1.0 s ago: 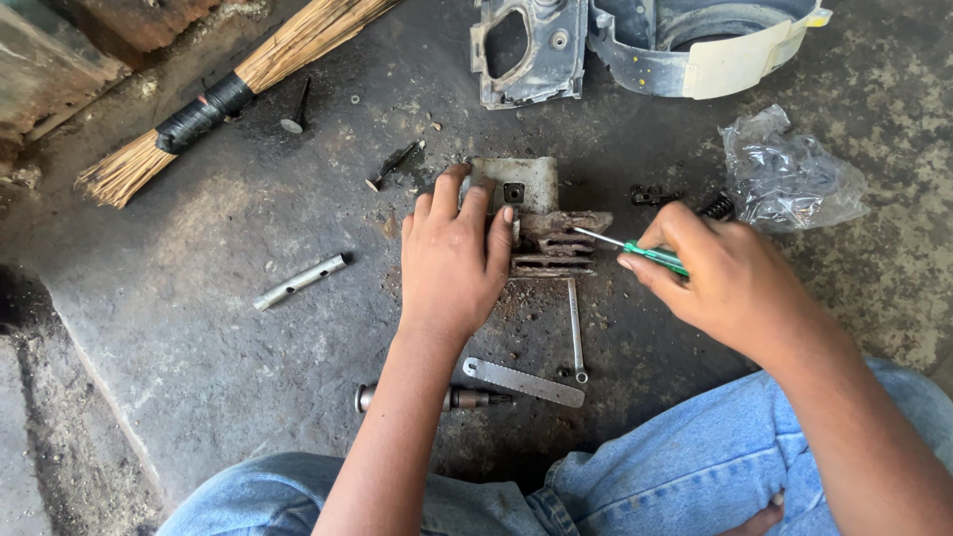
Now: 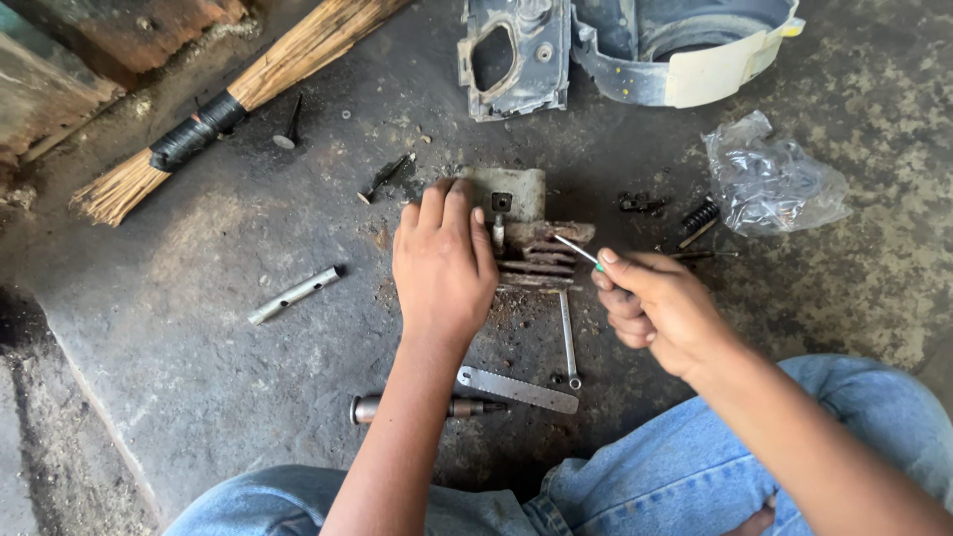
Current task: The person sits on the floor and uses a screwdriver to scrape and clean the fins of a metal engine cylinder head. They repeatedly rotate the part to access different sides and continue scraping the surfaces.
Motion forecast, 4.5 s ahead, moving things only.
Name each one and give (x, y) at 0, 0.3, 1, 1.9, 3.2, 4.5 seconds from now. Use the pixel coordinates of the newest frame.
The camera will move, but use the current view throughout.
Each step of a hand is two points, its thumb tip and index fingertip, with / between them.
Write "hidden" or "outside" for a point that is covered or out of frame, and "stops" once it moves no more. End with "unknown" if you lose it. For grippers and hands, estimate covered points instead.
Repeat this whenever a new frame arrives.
green-handled screwdriver: (602, 266) (598, 270) (621, 256) (639, 246) hidden (620, 249)
left hand: (474, 213)/(465, 182) (472, 215)/(465, 185) (472, 218)/(469, 193) (471, 217)/(463, 184) (476, 223)/(463, 185) (475, 233)/(458, 184)
right hand: (608, 256)/(610, 289) (603, 268)/(598, 288) (608, 255)/(633, 260) (651, 230)/(633, 277) (577, 220)/(593, 254) (576, 247)/(610, 249)

